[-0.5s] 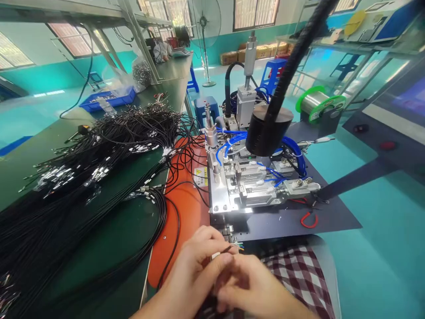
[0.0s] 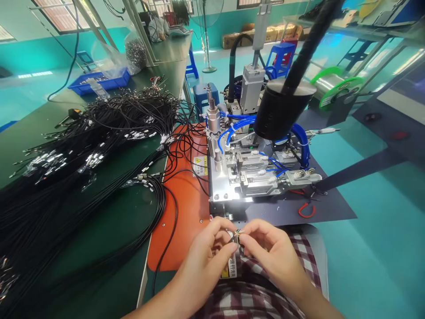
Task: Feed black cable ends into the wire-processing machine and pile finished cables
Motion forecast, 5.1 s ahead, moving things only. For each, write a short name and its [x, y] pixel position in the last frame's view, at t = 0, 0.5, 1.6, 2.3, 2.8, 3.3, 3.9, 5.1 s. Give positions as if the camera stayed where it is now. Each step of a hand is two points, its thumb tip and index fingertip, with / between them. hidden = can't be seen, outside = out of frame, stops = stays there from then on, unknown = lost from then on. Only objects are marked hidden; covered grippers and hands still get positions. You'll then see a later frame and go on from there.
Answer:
left hand: [238, 243]/[239, 234] [237, 240]/[240, 223] [235, 235]/[233, 232] [234, 234]/[231, 244] [237, 243]/[232, 252] [236, 244]/[231, 255] [236, 248]/[231, 257] [231, 241]/[230, 247]
right hand: [240, 234]/[241, 240] [242, 230]/[243, 241] [234, 237]/[236, 247] [237, 243]/[239, 248] [236, 240]/[239, 250] [237, 243]/[242, 254] [237, 244]/[240, 248] [240, 243]/[240, 245]

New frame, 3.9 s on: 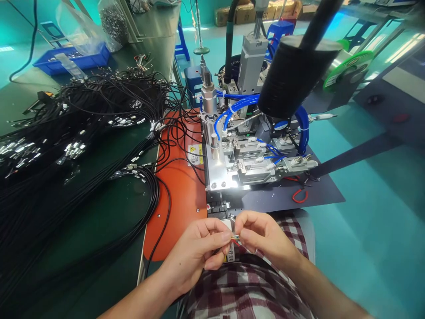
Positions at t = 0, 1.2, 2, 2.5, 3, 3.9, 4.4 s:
left hand: [234, 235]/[229, 245] [229, 229]/[228, 234] [232, 226]/[230, 229] [227, 225]/[228, 228] [228, 227]/[228, 229] [230, 227]/[229, 229] [238, 244]/[232, 236]

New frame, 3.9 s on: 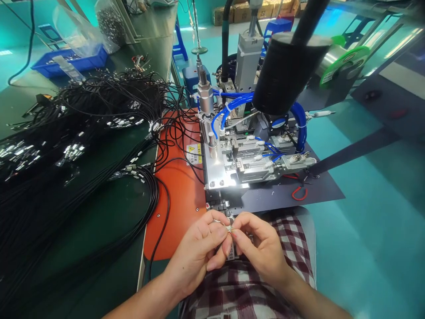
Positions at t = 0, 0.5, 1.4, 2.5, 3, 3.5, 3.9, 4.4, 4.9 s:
black cable with stripped coloured wire ends: [167, 215] [168, 215] [166, 217] [165, 217] [167, 216] [166, 214] [166, 209] [167, 204] [167, 204]
left hand: [228, 225]/[227, 227] [237, 242]/[231, 234] [229, 230]/[225, 234] [227, 226]/[223, 233] [228, 226]/[224, 234] [226, 227]/[227, 233] [216, 210]/[224, 211] [215, 210]/[223, 205] [214, 212]/[223, 203]
right hand: [231, 229]/[233, 236] [237, 232]/[237, 240] [232, 229]/[234, 235] [227, 225]/[232, 235] [232, 224]/[232, 229] [233, 223]/[233, 233] [230, 201]/[235, 210] [229, 198]/[233, 207] [230, 199]/[233, 206]

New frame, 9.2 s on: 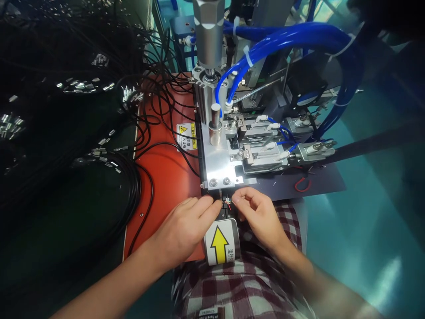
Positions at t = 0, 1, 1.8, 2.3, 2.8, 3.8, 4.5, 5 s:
black cable with stripped coloured wire ends: [151, 203] [151, 203] [151, 203] [151, 202] [152, 203] [146, 214] [140, 230] [128, 275]
left hand: [212, 214]/[221, 205] [211, 213]/[222, 203] [212, 214]/[222, 204] [211, 213]/[222, 204] [213, 214]/[222, 205] [215, 223]/[227, 206] [191, 269]/[202, 232] [191, 258]/[181, 226]
right hand: [232, 196]/[233, 203] [233, 195]/[233, 204] [234, 207]/[232, 211] [234, 194]/[235, 207] stops

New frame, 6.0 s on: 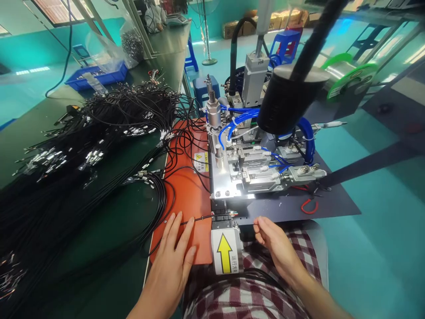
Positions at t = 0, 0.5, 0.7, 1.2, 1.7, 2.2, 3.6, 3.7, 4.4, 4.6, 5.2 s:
black cable with stripped coloured wire ends: [186, 222] [186, 222] [185, 222] [196, 197] [178, 222] [176, 223] [179, 207] [181, 191] [194, 166] [171, 171] [177, 193]
left hand: [191, 246]/[193, 220] [190, 247]/[192, 219] [191, 244]/[192, 217] [196, 221]/[197, 198] [139, 254]/[144, 243] [142, 269]/[148, 255] [157, 222]/[168, 224] [168, 203]/[170, 200] [193, 158]/[188, 162] [153, 174]/[148, 179] [130, 282]/[135, 277]
right hand: [257, 217]/[254, 226] [258, 222]/[254, 231] [258, 223]/[255, 232] [262, 232]/[260, 237] [266, 242]/[265, 250] outside [189, 279]/[179, 288] [187, 276]/[177, 288] [165, 232]/[150, 225] [166, 188]/[165, 178] [168, 219]/[162, 214]

